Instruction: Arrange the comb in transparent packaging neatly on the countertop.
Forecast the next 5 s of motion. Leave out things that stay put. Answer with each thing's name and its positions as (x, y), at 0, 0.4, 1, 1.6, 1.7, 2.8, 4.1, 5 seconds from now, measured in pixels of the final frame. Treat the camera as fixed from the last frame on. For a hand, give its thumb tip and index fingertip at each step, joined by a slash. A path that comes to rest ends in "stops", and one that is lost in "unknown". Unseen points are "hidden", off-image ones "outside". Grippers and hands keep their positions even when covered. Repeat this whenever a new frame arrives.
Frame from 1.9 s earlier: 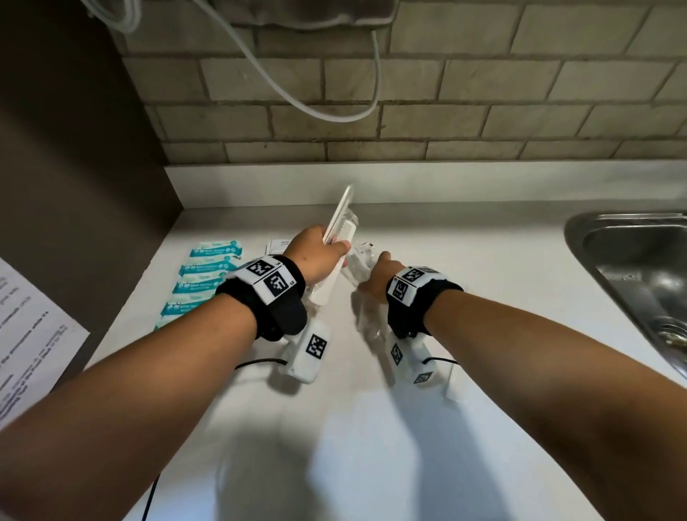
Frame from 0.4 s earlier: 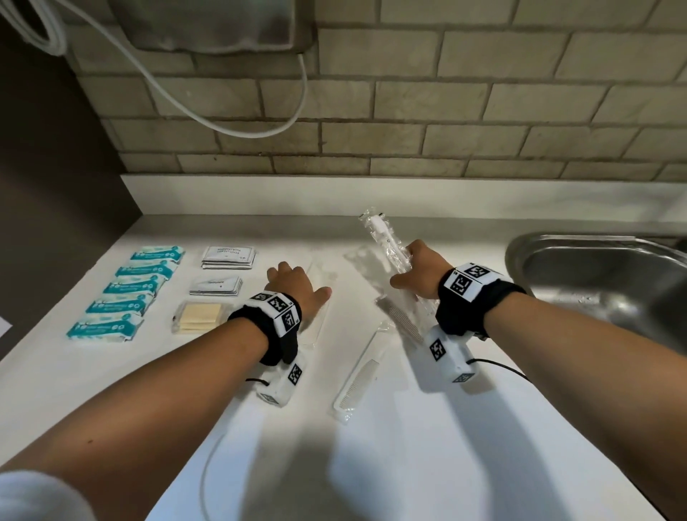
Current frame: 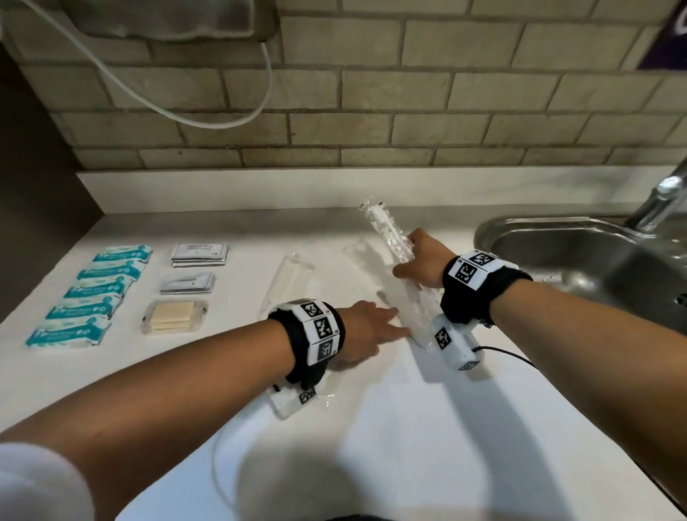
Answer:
bunch of wrapped white combs: (287, 286) (287, 286) (287, 286) (272, 266) (275, 263) (266, 276) (268, 272) hidden
white comb in clear wrapper: (346, 367) (331, 300) (298, 332) (306, 330) (312, 323) (293, 292) (326, 274) (326, 274)
white comb in clear wrapper: hidden hidden hidden hidden hidden hidden (298, 298) (273, 306)
bunch of wrapped toothbrushes: (401, 252) (371, 266) (364, 278) (345, 271) stops
left hand: (373, 340)/(401, 321) (315, 315)/(337, 294) (313, 296)/(321, 274) (302, 334)/(306, 319) (308, 328)/(307, 315) (275, 294)/(261, 295) (286, 296)/(266, 290) (259, 308)/(259, 303)
right hand: (393, 270)/(410, 246) (374, 285)/(390, 266) (371, 279)/(405, 262) (339, 299)/(336, 295) (341, 304)/(345, 301) (308, 287)/(306, 280) (290, 312)/(302, 293) (268, 303)/(279, 302)

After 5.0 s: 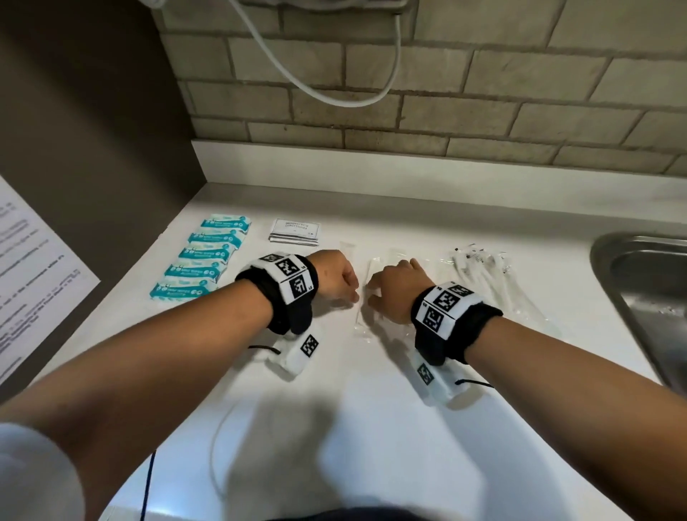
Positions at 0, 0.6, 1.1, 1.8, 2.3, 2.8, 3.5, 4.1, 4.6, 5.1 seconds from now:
white comb in clear wrapper: (368, 295) (357, 284) (351, 288) (356, 289) (354, 287) (355, 287) (394, 272) stops
white comb in clear wrapper: (399, 258) (399, 258) (399, 258) (399, 258) (399, 258) (399, 258) (416, 293) (408, 294) stops
left hand: (359, 296)/(356, 290) (349, 312)/(332, 296) (344, 307)/(339, 279) (338, 311)/(314, 304) (335, 312)/(313, 304) (334, 313)/(319, 299) (396, 307)/(386, 289) (391, 313)/(370, 307) (390, 313)/(368, 306) (396, 305)/(374, 299)
right hand: (368, 293)/(373, 292) (365, 297)/(378, 276) (360, 291)/(362, 278) (349, 315)/(362, 308) (347, 310)/(361, 302) (349, 309)/(359, 299) (413, 315)/(417, 301) (412, 318)/(414, 313) (403, 316)/(409, 312) (401, 308)/(408, 299)

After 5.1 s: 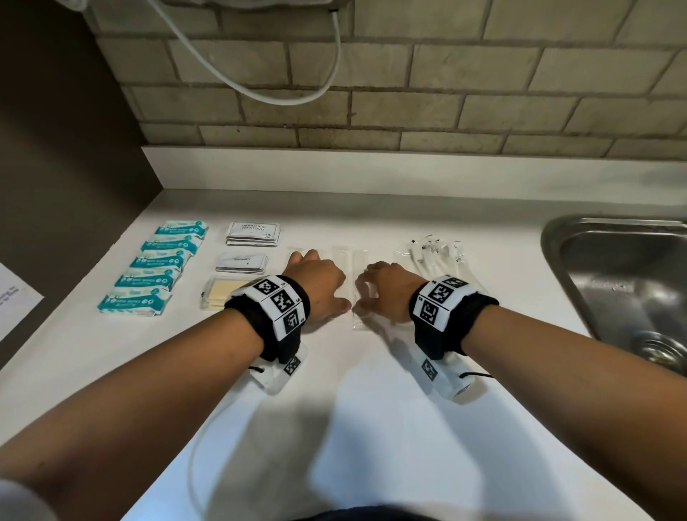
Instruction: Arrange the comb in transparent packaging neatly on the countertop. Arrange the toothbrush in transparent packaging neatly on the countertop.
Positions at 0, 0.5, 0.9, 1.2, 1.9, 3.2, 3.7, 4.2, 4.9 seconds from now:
white comb in clear wrapper: (401, 261) (394, 288) (381, 284) (382, 282) (383, 282) hidden hidden (411, 268) (411, 268)
white comb in clear wrapper: (360, 288) (360, 280) (360, 279) (362, 278) (373, 277) (535, 270) stops
toothbrush in clear wrapper: hidden hidden hidden hidden hidden (451, 285) (442, 291) (444, 262) (444, 262)
toothbrush in clear wrapper: hidden hidden hidden hidden hidden (496, 274) (506, 283) (501, 285) (516, 280)
toothbrush in clear wrapper: hidden hidden hidden hidden hidden (443, 288) (443, 288) (449, 274) (452, 262)
left hand: (351, 299)/(329, 295) (374, 311)/(355, 302) (374, 311)/(358, 297) (376, 310)/(357, 300) (375, 309)/(354, 302) (430, 269)/(422, 288) (432, 277)/(410, 281) (480, 283)/(465, 280) (474, 286)/(473, 290)
right hand: (356, 302)/(365, 293) (383, 319)/(395, 310) (386, 311)/(388, 313) (385, 311)/(390, 311) (383, 313)/(391, 304) (490, 278)/(504, 287) (507, 290)/(521, 293) (513, 284)/(500, 273) (518, 285)/(528, 284)

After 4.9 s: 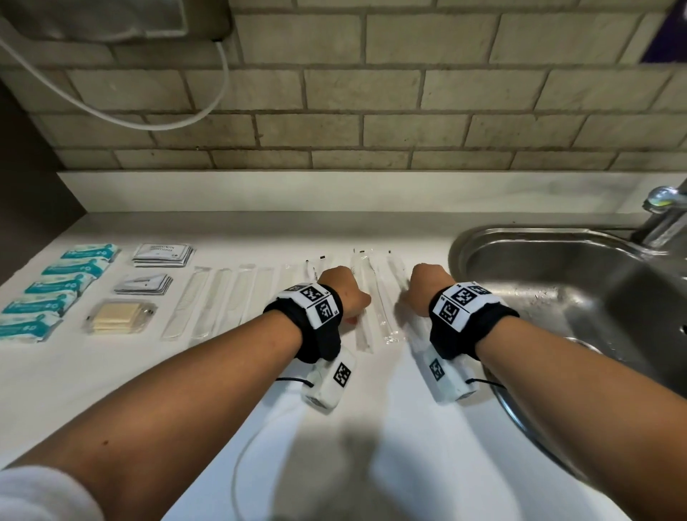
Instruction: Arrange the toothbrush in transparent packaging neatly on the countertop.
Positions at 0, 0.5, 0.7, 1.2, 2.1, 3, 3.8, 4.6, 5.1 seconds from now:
toothbrush in clear wrapper: (406, 292) (408, 303) (412, 303) (424, 326) (433, 332) (411, 284) stops
toothbrush in clear wrapper: (325, 275) (325, 275) (325, 275) (325, 275) (325, 275) (325, 275) (337, 301) (304, 312) (285, 278)
toothbrush in clear wrapper: (357, 312) (361, 309) (362, 312) (348, 297) (350, 293) (352, 305) (362, 306) (336, 310) (308, 311)
toothbrush in clear wrapper: (377, 295) (377, 295) (377, 295) (377, 295) (377, 295) (388, 304) (382, 293) (351, 288) (324, 308)
left hand: (361, 300)/(357, 304) (352, 295)/(355, 284) (372, 299)/(368, 274) (392, 341)/(392, 319) (405, 340)/(389, 314) (342, 331)/(331, 320) (351, 345)/(345, 319) (334, 310)/(329, 291) (321, 328)/(309, 302)
right hand: (408, 297)/(416, 295) (419, 308)/(421, 305) (426, 306)/(428, 305) (414, 317)/(416, 301) (423, 355)/(421, 325) (376, 326)/(360, 298) (367, 344)/(365, 307) (331, 325)/(333, 291) (328, 337)/(336, 317)

